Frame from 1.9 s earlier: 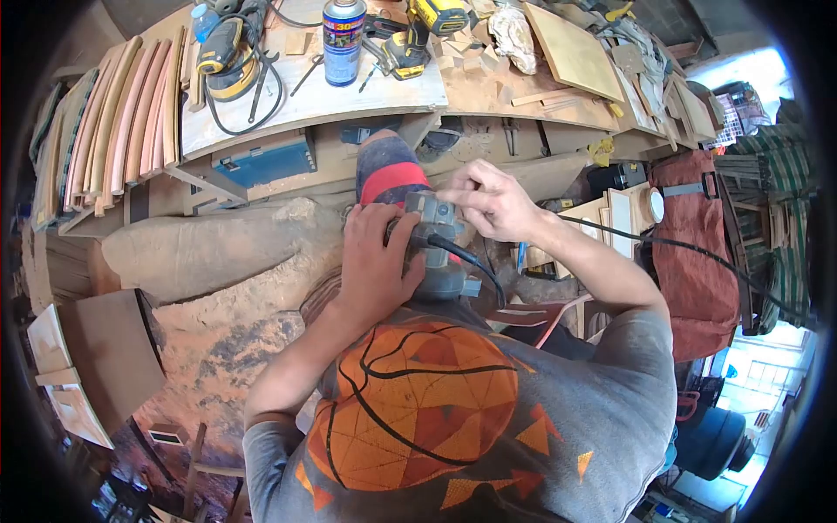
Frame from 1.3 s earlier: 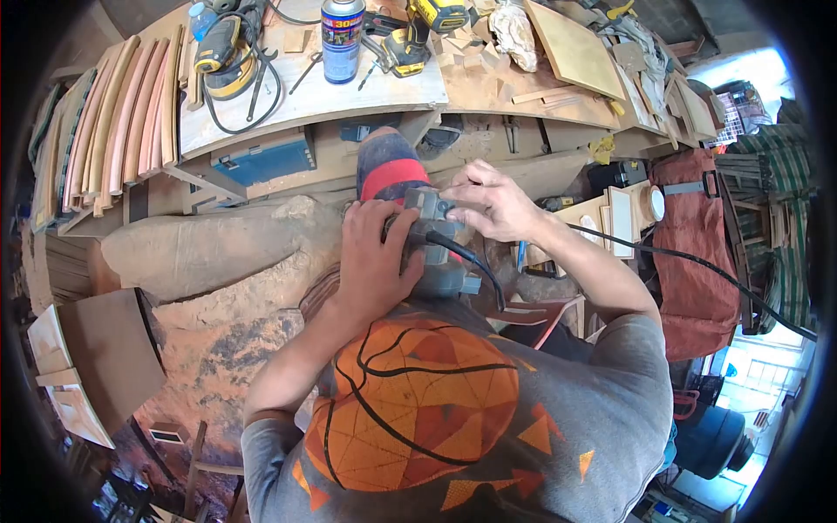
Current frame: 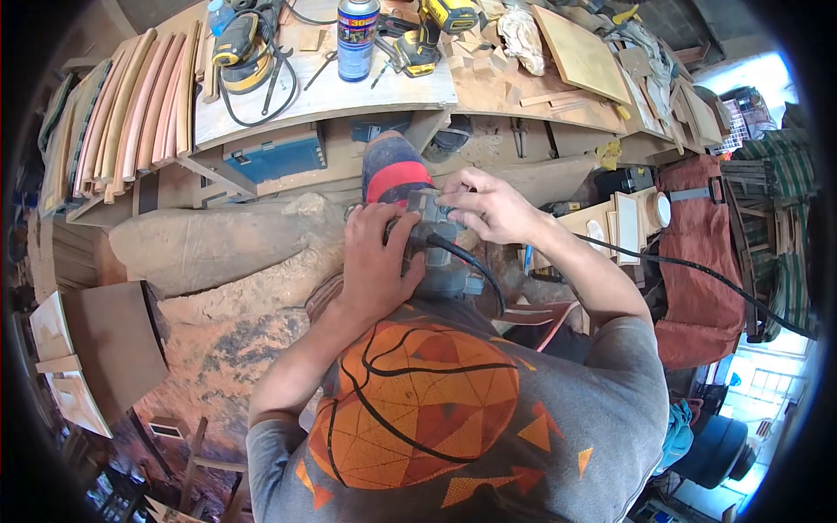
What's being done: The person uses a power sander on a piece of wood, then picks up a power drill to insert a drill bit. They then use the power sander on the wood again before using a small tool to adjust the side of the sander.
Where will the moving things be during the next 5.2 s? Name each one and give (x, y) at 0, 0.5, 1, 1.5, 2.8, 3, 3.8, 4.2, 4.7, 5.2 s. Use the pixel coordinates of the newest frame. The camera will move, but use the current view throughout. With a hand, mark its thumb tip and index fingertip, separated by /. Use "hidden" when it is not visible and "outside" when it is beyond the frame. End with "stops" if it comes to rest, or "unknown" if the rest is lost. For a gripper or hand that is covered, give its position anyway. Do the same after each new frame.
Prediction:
grey corded electric blower: (435, 243) (438, 241) (441, 235) (439, 238) (395, 246) (395, 246) (368, 230) (359, 225) (354, 223) (373, 226)
small black round cap: hidden hidden hidden (459, 203) (427, 77) stops
left hand: (416, 257)/(416, 215) (419, 254)/(419, 213) (422, 249)/(423, 208) (419, 250)/(421, 209) (365, 256)/(367, 237) (363, 256)/(370, 236) (422, 232)/(422, 227) (411, 242)/(419, 227) (435, 246)/(449, 223) (268, 216)/(268, 168)
right hand: (466, 215)/(441, 206) (461, 212)/(445, 200) (458, 205)/(454, 198) (460, 202)/(464, 202) (425, 80)/(429, 75) (433, 84)/(440, 75) (410, 176)/(387, 177) (406, 211)/(393, 188) (378, 215)/(362, 197) (398, 198)/(369, 184)

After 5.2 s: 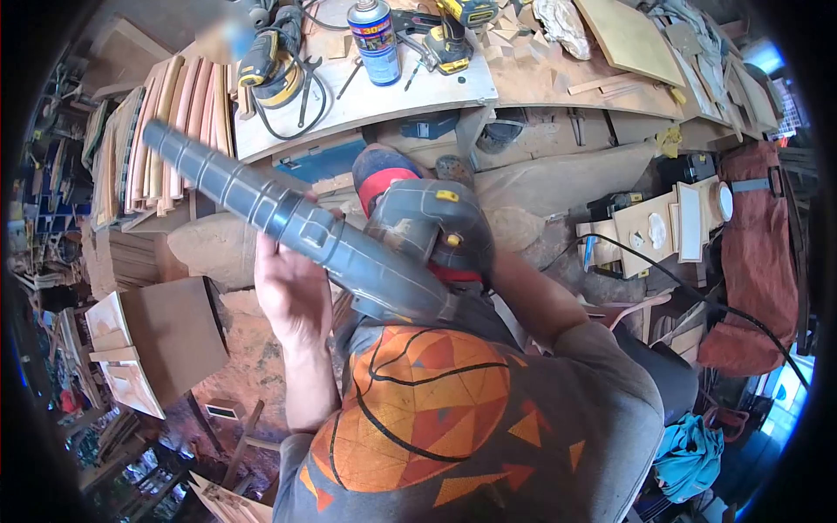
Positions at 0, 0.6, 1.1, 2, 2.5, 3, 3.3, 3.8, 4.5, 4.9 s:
grey corded electric blower: (392, 248) (345, 275) (368, 273) (399, 241) (398, 231) (405, 232) (399, 244) (393, 254) (392, 252) (389, 248)
thin metal screwdriver bit: (413, 75) (413, 75) (413, 75) (413, 75) (413, 75) (413, 75) (413, 75) (400, 84) (423, 104) (445, 189)
left hand: (273, 259)/(282, 203) (329, 346)/(266, 287) (320, 357)/(278, 284) (331, 220)/(348, 212) (331, 220)/(346, 213) (337, 230)/(355, 229) (329, 243)/(346, 240) (327, 248)/(346, 245) (326, 243)/(344, 239) (328, 235)/(346, 232)
right hand: (425, 213)/(397, 199) (415, 180)/(383, 192) (432, 164)/(401, 178) (445, 248)/(437, 213) (447, 239)/(440, 198) (462, 140)/(457, 133) (420, 89)/(410, 83) (411, 90)/(402, 91) (425, 89)/(418, 82) (448, 192)/(444, 179)

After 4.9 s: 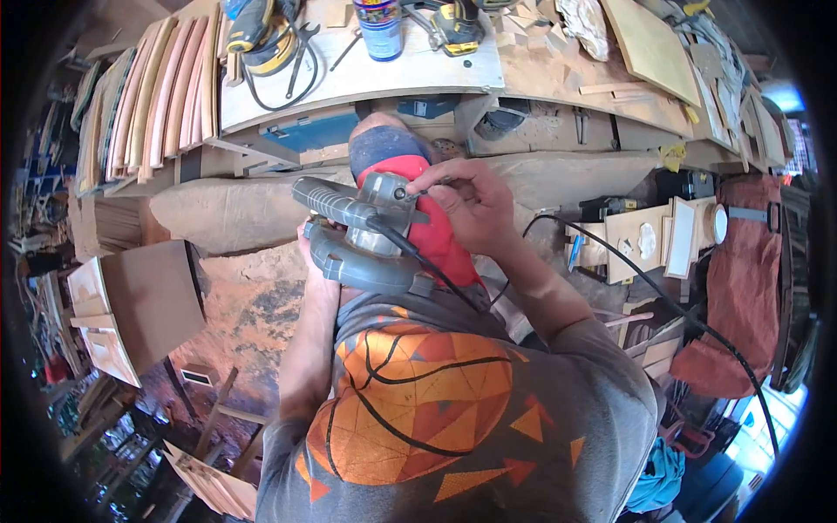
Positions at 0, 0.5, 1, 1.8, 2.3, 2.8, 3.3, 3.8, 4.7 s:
grey corded electric blower: (369, 234) (369, 234) (373, 233) (378, 233) (421, 218) (472, 185) (440, 194) (412, 202) (330, 162)
thin metal screwdriver bit: (432, 187) (450, 195) (471, 188) (449, 207) hidden hidden hidden hidden hidden
black power cord with plug: (674, 305) (674, 305) (674, 305) (674, 305) (674, 305) hidden (762, 318) (575, 206) (575, 206)
left hand: (307, 215)/(325, 214) (304, 215)/(323, 211) (307, 220)/(326, 213) (306, 221)/(322, 216) (373, 171)/(392, 167) (390, 146)/(414, 151) unknown
right hand: (435, 190)/(431, 176) (443, 196)/(445, 189) (475, 192)/(474, 182) (439, 206)/(438, 197) unknown

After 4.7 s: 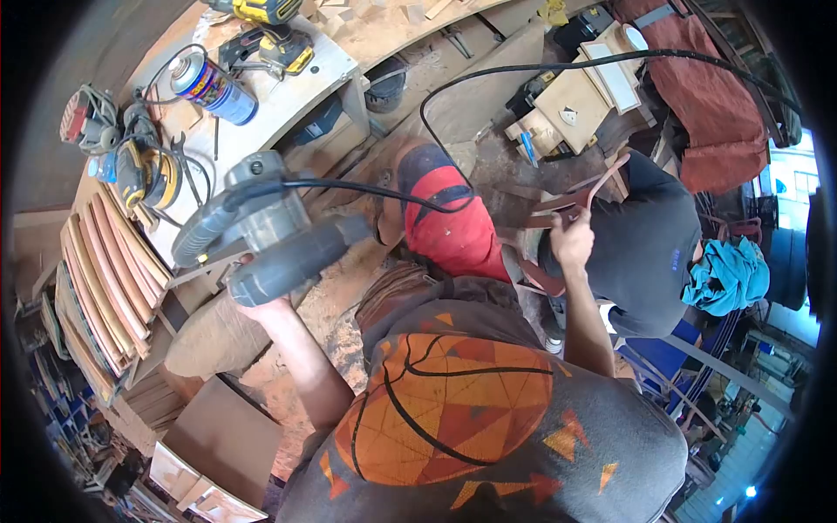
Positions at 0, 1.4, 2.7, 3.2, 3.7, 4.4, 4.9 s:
grey corded electric blower: (268, 229) (514, 53) outside hidden hidden outside outside
left hand: (222, 277)/(232, 261) outside outside unknown
right hand: (555, 215)/(576, 210) (568, 247)/(581, 262) unknown

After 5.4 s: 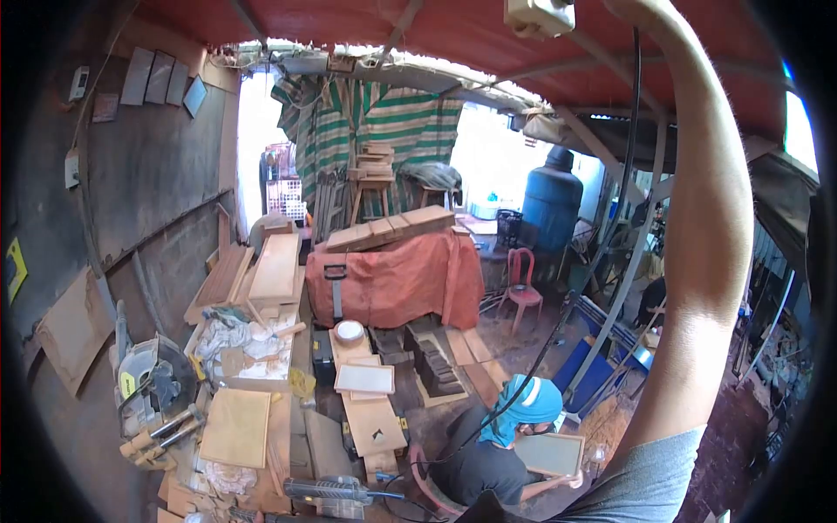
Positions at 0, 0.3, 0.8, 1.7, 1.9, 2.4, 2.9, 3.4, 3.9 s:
grey corded electric blower: (333, 498) (333, 502) (325, 521) outside outside outside outside outside outside
black power cord with plug: (608, 235) (591, 250) (582, 225) (401, 419) (372, 463) (362, 507) outside hidden hidden
left hand: (263, 501)/(274, 494) (263, 502)/(269, 496) (261, 519)/(254, 509) outside/(238, 521) outside outside outside outside outside
right hand: outside outside outside (398, 428)/(390, 405) (380, 470)/(366, 459) (368, 509)/(359, 503) outside outside outside

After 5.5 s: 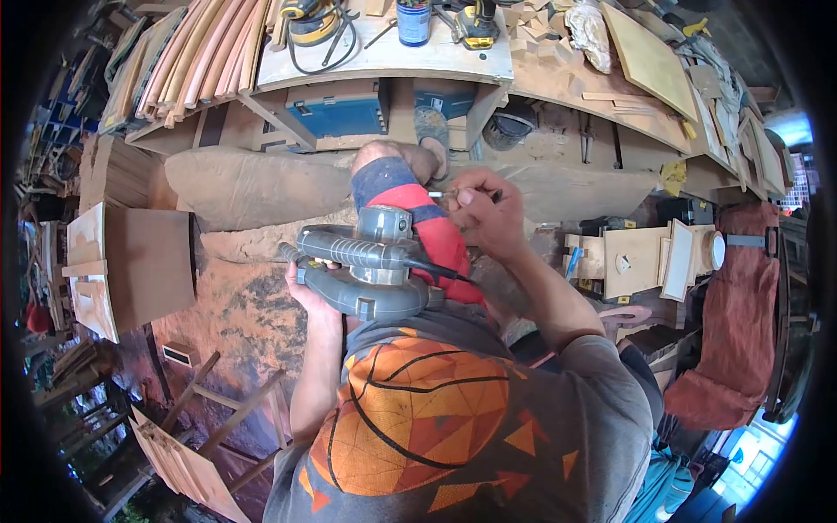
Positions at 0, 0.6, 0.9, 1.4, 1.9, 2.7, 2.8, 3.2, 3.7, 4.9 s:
grey corded electric blower: (370, 265) (403, 272) (423, 258) (425, 254) (414, 254) (393, 258) (391, 257) (389, 257) (391, 260) (405, 265)
thin metal screwdriver bit: (445, 195) (500, 208) (499, 209) (505, 200) (527, 193) (459, 221) (457, 221) (459, 217) (453, 215) (461, 220)
left hand: (290, 262)/(309, 246) (342, 253)/(365, 244) (348, 241)/(371, 238) (343, 238)/(356, 237) (370, 232)/(342, 181) (353, 244)/(338, 196) (352, 244)/(337, 196) (345, 245)/(336, 194) (345, 251)/(340, 198) (351, 257)/(353, 201)
right hand: (459, 192)/(455, 193) (488, 178)/(485, 189) (496, 182)/(491, 191) (504, 181)/(499, 185) (504, 192)/(501, 194) (459, 226)/(463, 222) (457, 226)/(460, 221) (445, 223)/(449, 217) (446, 223)/(451, 214) (460, 224)/(466, 218)

